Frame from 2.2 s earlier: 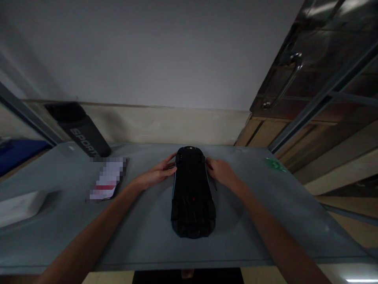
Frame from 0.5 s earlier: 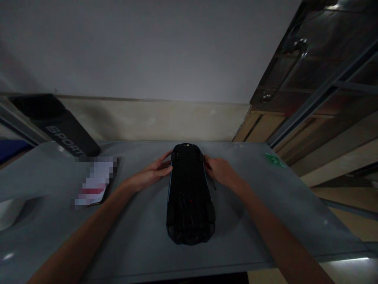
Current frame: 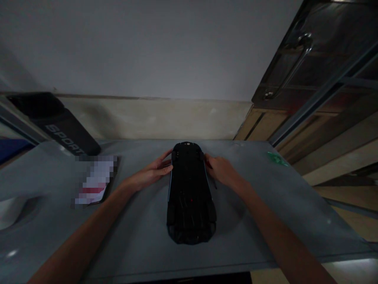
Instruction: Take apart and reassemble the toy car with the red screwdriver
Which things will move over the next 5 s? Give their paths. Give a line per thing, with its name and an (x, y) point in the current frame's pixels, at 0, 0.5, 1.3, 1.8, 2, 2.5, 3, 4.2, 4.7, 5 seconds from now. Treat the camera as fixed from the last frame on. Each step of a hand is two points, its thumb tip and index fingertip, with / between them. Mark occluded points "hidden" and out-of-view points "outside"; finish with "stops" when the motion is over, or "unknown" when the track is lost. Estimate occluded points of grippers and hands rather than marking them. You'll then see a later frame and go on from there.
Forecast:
red-handled screwdriver: (210, 171) (210, 172) (210, 172) (210, 172) (210, 171) (210, 171) (210, 169) (212, 165) (212, 158) (215, 157)
right hand: (205, 164)/(204, 164) (204, 164)/(204, 163) (204, 164)/(204, 163) (205, 164)/(204, 163) (205, 163)/(204, 164) (205, 164)/(204, 164) (206, 163)/(206, 163) (206, 150)/(211, 163) (203, 154)/(201, 159) (204, 153)/(203, 156)

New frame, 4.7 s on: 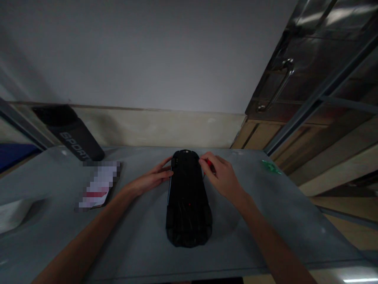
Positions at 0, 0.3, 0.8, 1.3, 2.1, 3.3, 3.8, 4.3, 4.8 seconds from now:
right hand: (200, 160)/(199, 166) (202, 159)/(200, 163) (200, 164)/(195, 162) (198, 164)/(194, 163) (199, 163)/(192, 161) stops

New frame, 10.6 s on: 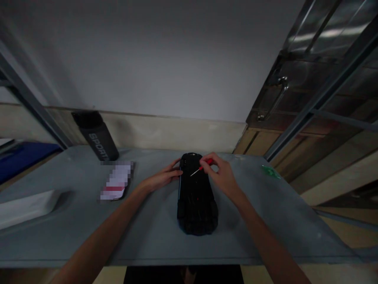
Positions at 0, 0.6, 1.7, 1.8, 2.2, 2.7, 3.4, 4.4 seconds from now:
red-handled screwdriver: (204, 166) (183, 165) (176, 166) (177, 166) hidden hidden (177, 166) hidden
left hand: (181, 172)/(183, 158) (181, 172)/(185, 158) (180, 172)/(184, 166) (180, 173)/(184, 167) (180, 172)/(184, 166) (179, 173)/(182, 168) (178, 173)/(182, 169) (179, 175)/(180, 173)
right hand: (199, 161)/(199, 162) (178, 169)/(178, 168) (176, 167)/(176, 167) (175, 169)/(176, 168) (175, 166)/(176, 166) (176, 166)/(173, 165) (179, 168)/(177, 168) (178, 170)/(176, 171)

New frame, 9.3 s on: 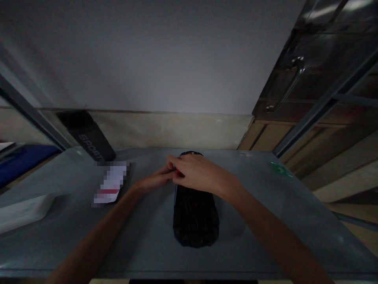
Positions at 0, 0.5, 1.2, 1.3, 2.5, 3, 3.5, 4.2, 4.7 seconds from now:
red-handled screwdriver: hidden (174, 166) hidden hidden hidden (173, 168) (182, 168) (221, 163) (220, 177)
left hand: (178, 176)/(183, 170) (179, 175)/(184, 167) (179, 176)/(184, 167) (179, 176)/(184, 167) (178, 176)/(184, 168) (179, 176)/(182, 171) (180, 174)/(184, 167) (181, 174)/(182, 157) (180, 175)/(183, 158)
right hand: (173, 173)/(171, 171) (174, 169)/(174, 169) (172, 173)/(171, 170) (171, 172)/(171, 170) (174, 172)/(172, 171) (173, 172)/(171, 171) (182, 171)/(178, 175) (217, 159)/(215, 162) (217, 174)/(216, 172)

